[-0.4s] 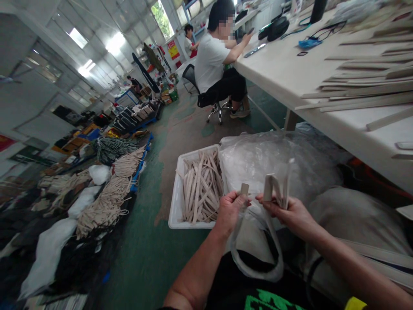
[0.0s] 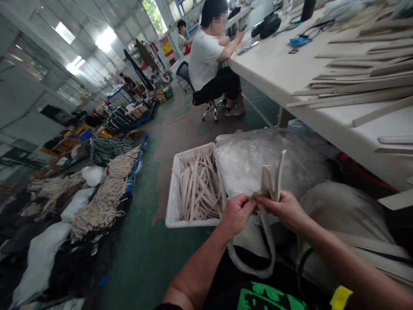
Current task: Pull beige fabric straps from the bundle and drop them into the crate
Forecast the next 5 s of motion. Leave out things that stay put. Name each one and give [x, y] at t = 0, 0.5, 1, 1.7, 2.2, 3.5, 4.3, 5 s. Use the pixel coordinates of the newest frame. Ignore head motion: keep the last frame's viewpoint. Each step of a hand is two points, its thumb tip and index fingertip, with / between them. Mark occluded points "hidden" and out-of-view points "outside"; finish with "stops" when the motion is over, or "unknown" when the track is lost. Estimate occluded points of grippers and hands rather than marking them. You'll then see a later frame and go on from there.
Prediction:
bundle of beige fabric straps: [274, 184] [282, 176] [261, 189] [272, 182] [266, 182] [259, 190] [248, 204] [270, 181]
beige fabric strap: [258, 272] [251, 263] [255, 267] [253, 265] [190, 181] hidden hidden hidden
clear plastic sleeve: [259, 273] [251, 263] [255, 267] [253, 265] [205, 193] hidden hidden hidden
clear plastic sleeve: hidden hidden hidden hidden hidden [244, 205] [240, 208] [227, 201]
left hand: [259, 200]/[255, 209] [238, 213]/[239, 221] [262, 212]/[251, 211] [261, 215]/[258, 219] [167, 162]/[170, 169] [247, 220]/[247, 210] [245, 216]/[240, 213] [206, 198]/[206, 201]
right hand: [253, 196]/[261, 202] [263, 185]/[273, 195] [248, 200]/[257, 206] [252, 193]/[264, 196] [255, 194]/[256, 192] [254, 200]/[251, 198] [243, 218]/[248, 219] [254, 193]/[261, 198]

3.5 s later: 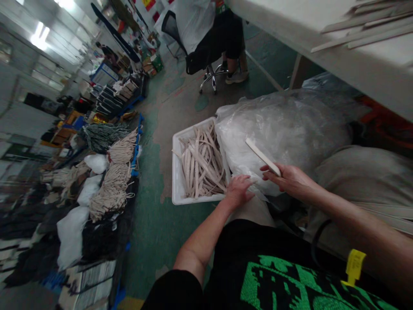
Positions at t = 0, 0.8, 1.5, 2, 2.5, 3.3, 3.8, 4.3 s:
bundle of beige fabric straps: [268, 164] [256, 180] [285, 151] [289, 151] [284, 151] [267, 166] [267, 174] hidden
beige fabric strap: hidden hidden hidden hidden hidden [254, 176] [250, 179] [246, 182]
clear plastic sleeve: [250, 179] [248, 184] [234, 178] [262, 176] [273, 184] [233, 177] [236, 179] [237, 180]
left hand: [253, 194]/[253, 185] [253, 191]/[247, 189] [211, 177]/[210, 180] [280, 214]/[279, 214] unknown
right hand: [263, 174]/[259, 172] [251, 194]/[257, 194] [266, 167]/[272, 172] [265, 171]/[266, 167] [264, 168]/[263, 164] [261, 180]/[257, 193] [256, 185]/[270, 196] unknown

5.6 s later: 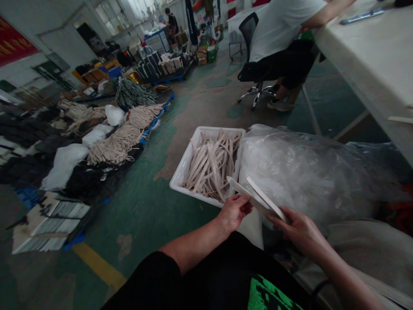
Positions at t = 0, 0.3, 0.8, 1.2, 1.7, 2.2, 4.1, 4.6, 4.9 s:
bundle of beige fabric straps: [271, 205] [277, 206] [279, 215] [276, 212] [272, 216] [266, 211] [270, 212] stops
beige fabric strap: [254, 200] [256, 203] [259, 213] [261, 213] [256, 215] [249, 208] [257, 214] [257, 214] [255, 211]
clear plastic sleeve: [239, 189] [238, 189] [243, 199] [244, 201] [239, 199] [234, 197] [242, 201] stops
left hand: [250, 196]/[247, 199] [252, 200]/[248, 201] [254, 210]/[249, 206] [257, 212]/[249, 212] [260, 219]/[254, 218] [260, 218]/[255, 217] [251, 214]/[245, 213] [260, 217]/[256, 215] [258, 214]/[254, 211]
right hand: [266, 215]/[269, 219] [271, 218]/[272, 217] [275, 227]/[281, 227] [272, 223]/[277, 225] [270, 225]/[278, 235] [266, 223]/[275, 233] [266, 224]/[268, 229] unknown

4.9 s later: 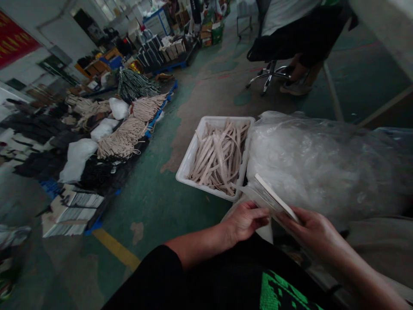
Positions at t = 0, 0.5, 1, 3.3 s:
bundle of beige fabric straps: [287, 207] [289, 207] [285, 200] [350, 200]
beige fabric strap: [268, 207] [269, 206] [273, 206] [276, 268]
clear plastic sleeve: [252, 194] [252, 192] [258, 196] [276, 268]
left hand: [271, 210]/[266, 206] [271, 207]/[263, 204] [280, 214]/[273, 209] [324, 214]/[317, 214]

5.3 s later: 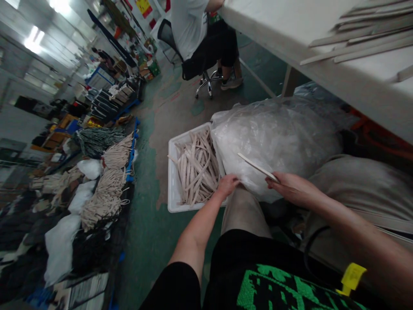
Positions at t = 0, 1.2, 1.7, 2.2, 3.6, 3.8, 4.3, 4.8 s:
bundle of beige fabric straps: [266, 173] [259, 163] [253, 164] [256, 169] [271, 177] [252, 179] [246, 178] [260, 159]
clear plastic sleeve: hidden [255, 178] [251, 180] [248, 181] [239, 201] [233, 204] [228, 179] [244, 191]
left hand: [240, 182]/[239, 184] [253, 179]/[256, 180] unknown
right hand: [266, 180]/[270, 187] [258, 170]/[263, 168] [257, 171]/[260, 171] [257, 175]/[260, 172] [257, 192]/[252, 193] [240, 202]/[234, 192] [234, 204]/[240, 204] [249, 177]/[247, 177]

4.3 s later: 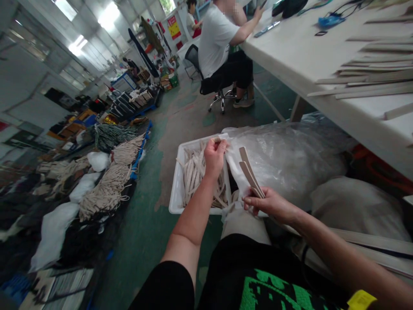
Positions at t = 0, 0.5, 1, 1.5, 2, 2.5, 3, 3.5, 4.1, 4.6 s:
bundle of beige fabric straps: [253, 182] [267, 170] [266, 169] [268, 166] [240, 190] [255, 177] [241, 191] [245, 196] [232, 198] [234, 195]
beige fabric strap: hidden hidden hidden hidden hidden hidden [234, 193] [236, 196] [224, 198] [222, 201]
clear plastic sleeve: [237, 181] [249, 196] [252, 200] [256, 204] [229, 197] [232, 201] [233, 201] [216, 187] [210, 199] [201, 193]
left hand: [226, 137]/[222, 143] [269, 239]/[262, 230] [259, 213]/[259, 213] [270, 238]/[263, 244] [206, 171]/[206, 179] [213, 179]/[217, 185] [221, 183]/[225, 187] [227, 189]/[229, 193] [227, 204]/[232, 207] [224, 207]/[228, 208]
right hand: [241, 202]/[245, 205] [255, 184]/[253, 184] [257, 181]/[255, 180] [257, 176]/[254, 176] [244, 193]/[252, 208] [251, 187]/[248, 197] [240, 200]/[249, 216] [245, 216]/[245, 209] [234, 214]/[246, 227] [240, 212]/[251, 226]

